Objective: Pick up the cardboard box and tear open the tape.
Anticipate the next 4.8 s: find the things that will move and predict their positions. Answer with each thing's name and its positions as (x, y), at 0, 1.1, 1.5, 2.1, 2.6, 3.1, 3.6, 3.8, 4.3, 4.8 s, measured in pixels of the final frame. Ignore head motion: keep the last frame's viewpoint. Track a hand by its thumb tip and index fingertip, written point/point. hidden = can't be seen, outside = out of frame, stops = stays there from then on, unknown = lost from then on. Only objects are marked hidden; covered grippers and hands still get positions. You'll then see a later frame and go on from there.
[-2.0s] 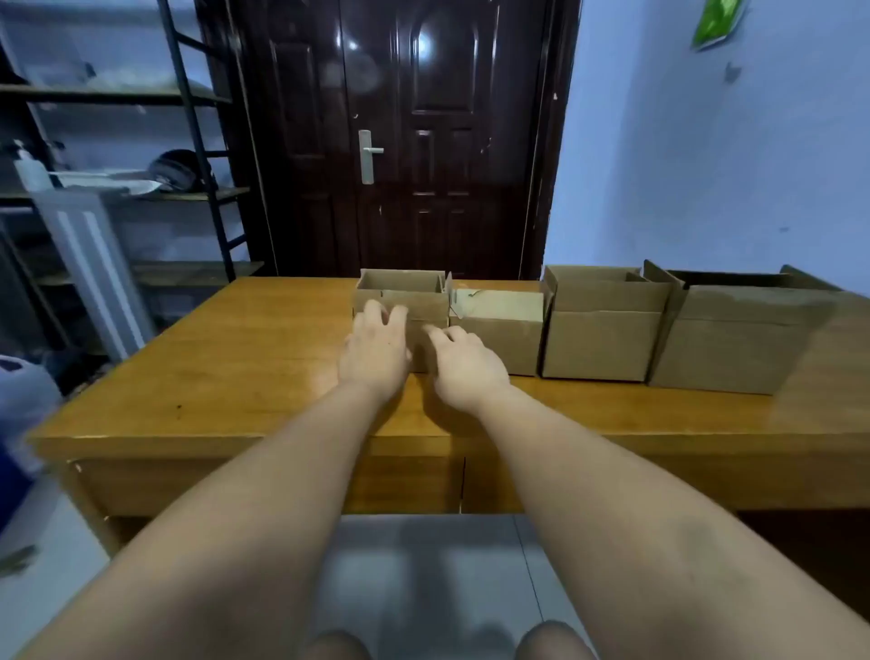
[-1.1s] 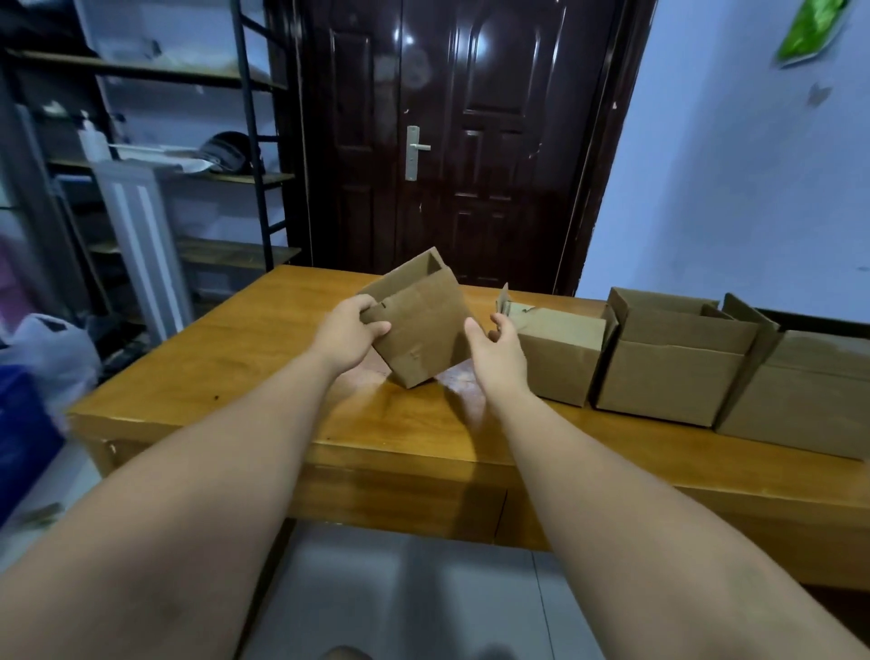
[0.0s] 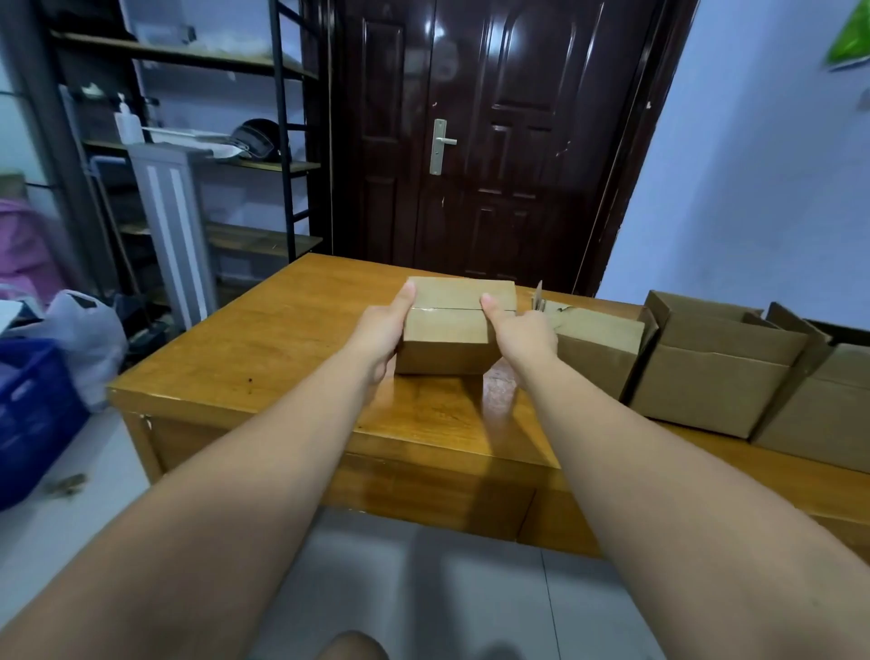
small brown cardboard box: (453, 327) (456, 355) (454, 350) (453, 354) (440, 379) (443, 377) (443, 380) stops
strip of clear packing tape: (453, 308) (456, 302) (452, 299) (449, 301) (423, 330) (413, 330) (416, 328) (422, 328) (448, 320) (471, 311)
left hand: (412, 280)/(423, 306) (424, 294)/(419, 310) (424, 294)/(417, 314) (406, 304)/(416, 326) (393, 325)/(404, 337) (385, 318)/(382, 329) (407, 291)/(418, 283) (422, 296)/(428, 306) (453, 283)/(466, 276) (425, 286)/(436, 281)
right hand: (489, 290)/(506, 318) (495, 290)/(518, 313) (493, 287)/(512, 307) (495, 299)/(498, 278) (440, 320)/(452, 303) (430, 326)/(442, 313) (434, 326)/(442, 316) (436, 325)/(440, 319) (430, 329)/(443, 312) (490, 306)/(468, 315)

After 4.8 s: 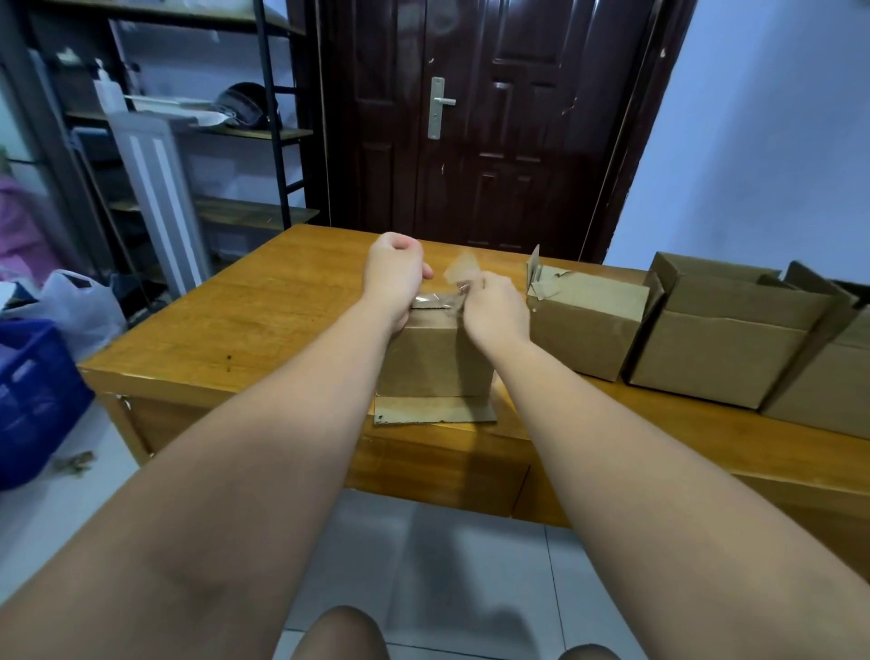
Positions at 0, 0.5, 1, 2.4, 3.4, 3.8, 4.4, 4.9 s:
small brown cardboard box: (435, 357) (443, 359) (444, 358) (448, 372) (423, 375) (422, 375) (420, 369) (444, 375)
strip of clear packing tape: (459, 279) (508, 310) (634, 338) (512, 315) (465, 305) (455, 307) (456, 294) (536, 321)
left hand: (409, 253)/(421, 247) (468, 287)/(459, 293) (469, 287)/(459, 293) (475, 299)/(486, 302) (437, 289)/(435, 285) (431, 294)/(440, 295) (418, 260)/(425, 238) (493, 304)/(470, 310)
right hand: (480, 273)/(457, 283) (538, 310)/(515, 308) (633, 349)/(617, 339) (512, 315)/(517, 300) (449, 304)/(466, 299) (443, 304)/(466, 299) (447, 303)/(487, 298) (539, 308)/(527, 309)

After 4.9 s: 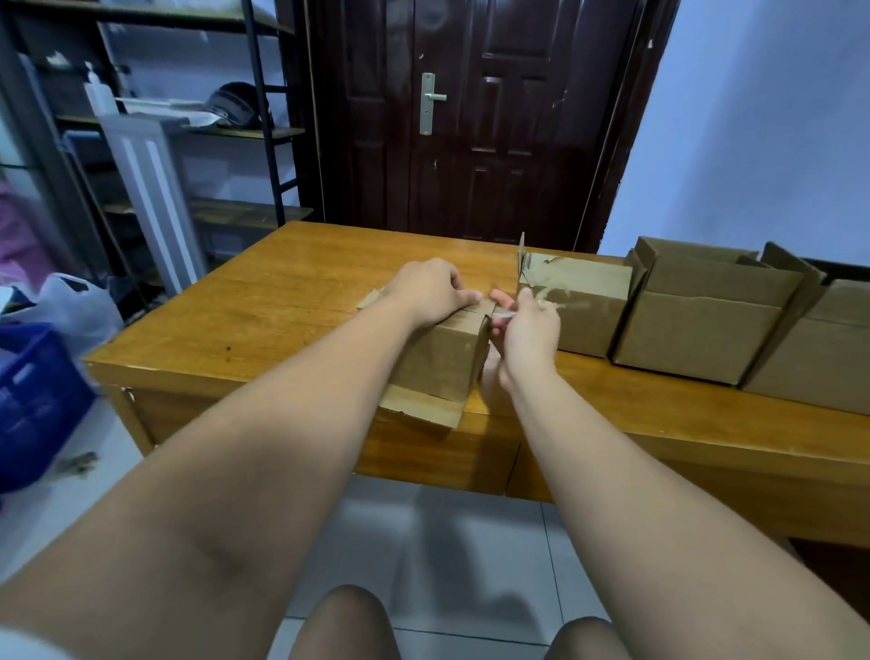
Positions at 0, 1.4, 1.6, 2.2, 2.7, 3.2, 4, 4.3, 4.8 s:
strip of clear packing tape: (523, 305) hidden hidden (435, 252) (427, 252) hidden hidden hidden (417, 239)
left hand: (481, 289)/(460, 297) (442, 250)/(452, 256) (458, 226)/(466, 251) (428, 232)/(449, 237) (409, 234)/(421, 233) (408, 251)/(401, 211) (409, 209)/(442, 247) (412, 240)/(397, 211) (409, 218)/(424, 249)
right hand: (526, 292)/(514, 294) (442, 233)/(421, 241) (452, 250)/(433, 243) (443, 252)/(450, 216) (451, 251)/(442, 234) (448, 250)/(438, 234) (444, 242)/(428, 244) (444, 240)/(429, 239) (415, 252)/(402, 265)

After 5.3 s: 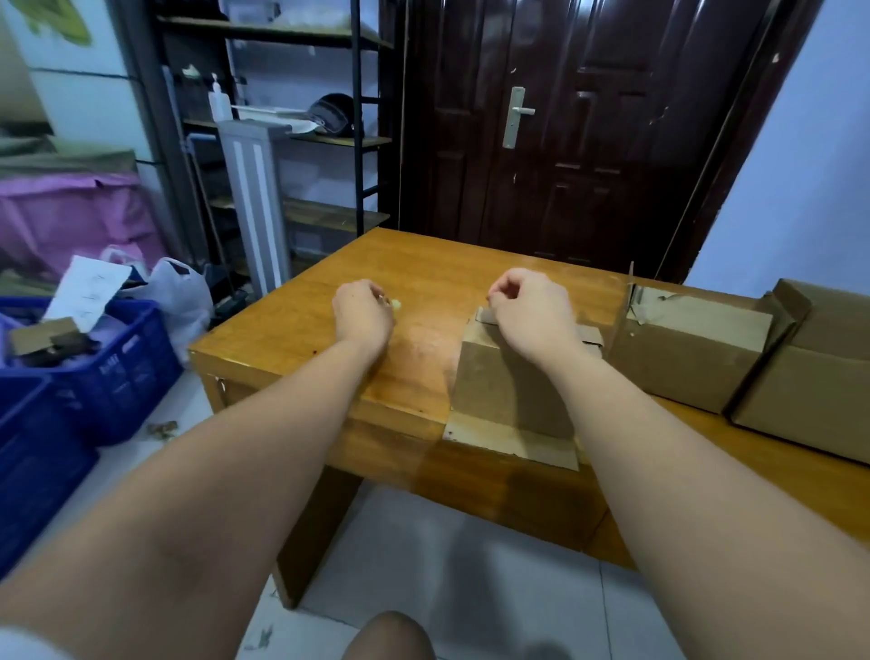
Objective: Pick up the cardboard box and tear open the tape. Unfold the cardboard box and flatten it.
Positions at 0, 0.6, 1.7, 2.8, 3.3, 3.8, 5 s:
small brown cardboard box: (519, 388) (519, 388) (550, 377) (550, 379) (555, 367) (551, 342) (524, 356)
strip of clear packing tape: (391, 305) (383, 330) stops
left hand: (379, 298)/(382, 294) (501, 284)/(502, 290) (508, 290)/(495, 302) (547, 327)/(528, 309) (524, 294)/(490, 276) (511, 346)/(508, 333) (520, 376)/(503, 359)
right hand: (498, 284)/(486, 292) (533, 237)/(512, 275) (637, 296)/(629, 295) (556, 334)/(566, 349) (628, 330)/(631, 280) (633, 283)/(648, 277) (589, 389)/(603, 383)

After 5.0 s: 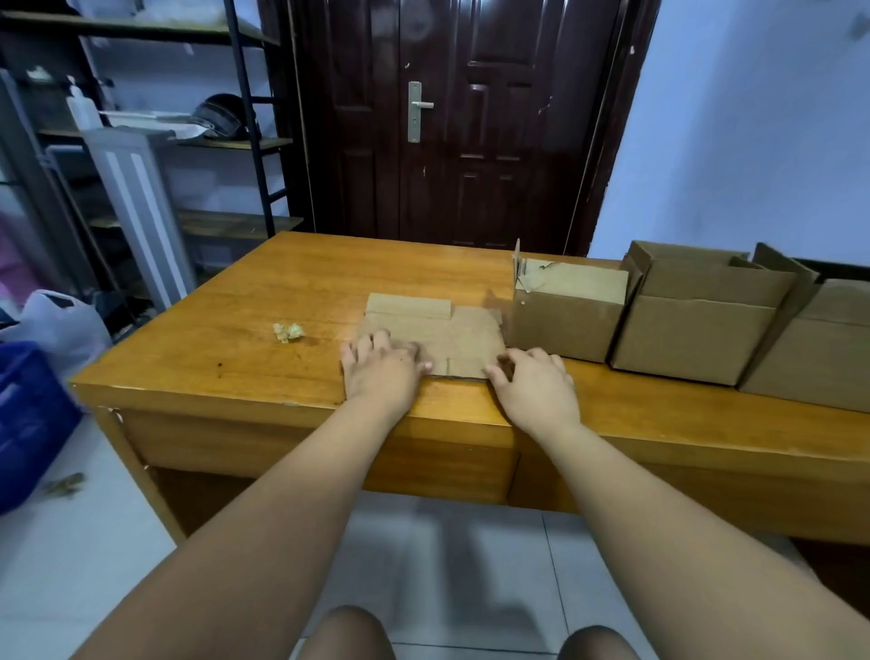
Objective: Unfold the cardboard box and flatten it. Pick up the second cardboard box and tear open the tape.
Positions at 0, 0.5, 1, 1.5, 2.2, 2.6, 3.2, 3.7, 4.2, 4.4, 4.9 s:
small brown cardboard box: (428, 337) (423, 328) (402, 309) stops
low brown cardboard box: (568, 309) (568, 309) (567, 308) (559, 318) (506, 281) (491, 288) (535, 327) (503, 349) (512, 356) (510, 361) (519, 360)
strip of clear packing tape: hidden hidden hidden hidden hidden hidden (544, 300) (490, 305) (491, 300) (488, 303) (474, 284)
left hand: (428, 356)/(412, 344) (469, 367)/(447, 334) (447, 359)/(437, 332) (446, 358)/(432, 336) (444, 360)/(430, 335) (389, 299)/(420, 308) (470, 336)/(474, 346) (450, 371)/(449, 382) (458, 375)/(454, 373) (415, 330)/(423, 344) (433, 342)/(439, 339)
right hand: (489, 358)/(503, 351) (491, 366)/(493, 317) (544, 327)/(570, 266) (538, 326)/(559, 278) (478, 298)/(513, 260) (535, 251)/(501, 277) (537, 349)/(524, 351) (548, 320)/(543, 326) (522, 287)/(524, 277) (519, 292)/(514, 279) (465, 290)/(490, 278)

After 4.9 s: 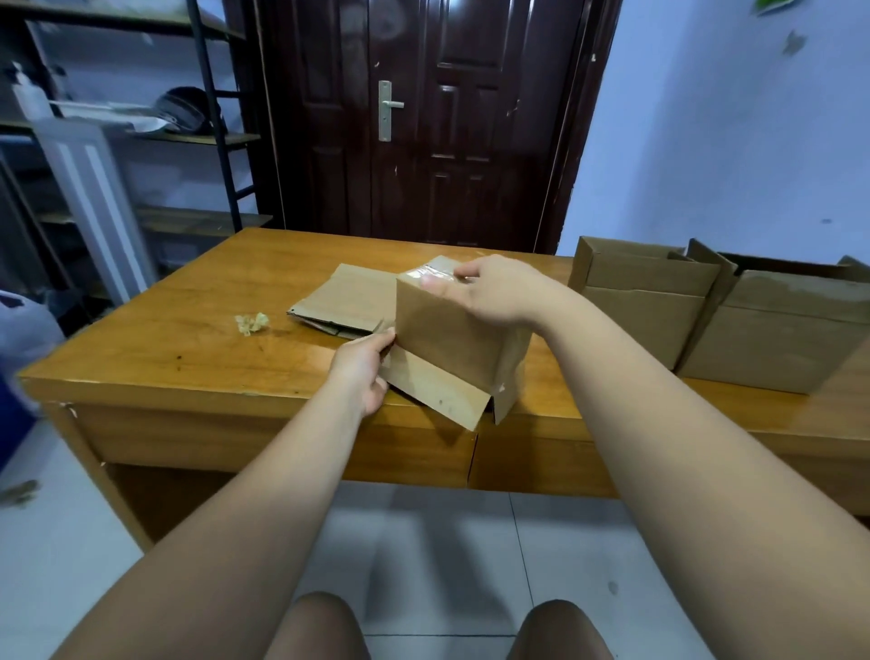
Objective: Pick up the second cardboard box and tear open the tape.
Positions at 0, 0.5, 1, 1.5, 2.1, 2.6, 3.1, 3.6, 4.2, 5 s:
low brown cardboard box: (457, 336) (472, 352) (476, 351) (477, 351) (479, 350) (488, 353) stops
strip of clear packing tape: (432, 275) (446, 300) (465, 314) (472, 315) (472, 315) (488, 313) (515, 314) (529, 316) (525, 307) (488, 285)
left hand: (395, 332)/(401, 329) (411, 286)/(426, 294) (438, 299)/(437, 315) (435, 305)/(425, 322) (440, 312)/(428, 319) (454, 299)/(458, 279) (517, 317)/(495, 302) (515, 318)/(502, 301) (517, 319)/(503, 303) (487, 286)/(480, 307)
right hand: (420, 279)/(447, 270) (466, 352)/(440, 283) (468, 356)/(461, 286) (504, 299)/(526, 313) (503, 303)/(527, 316) (503, 299)/(531, 294) (534, 327)/(531, 335) (546, 315)/(550, 312) (532, 287)/(559, 275) (529, 281)/(526, 255)

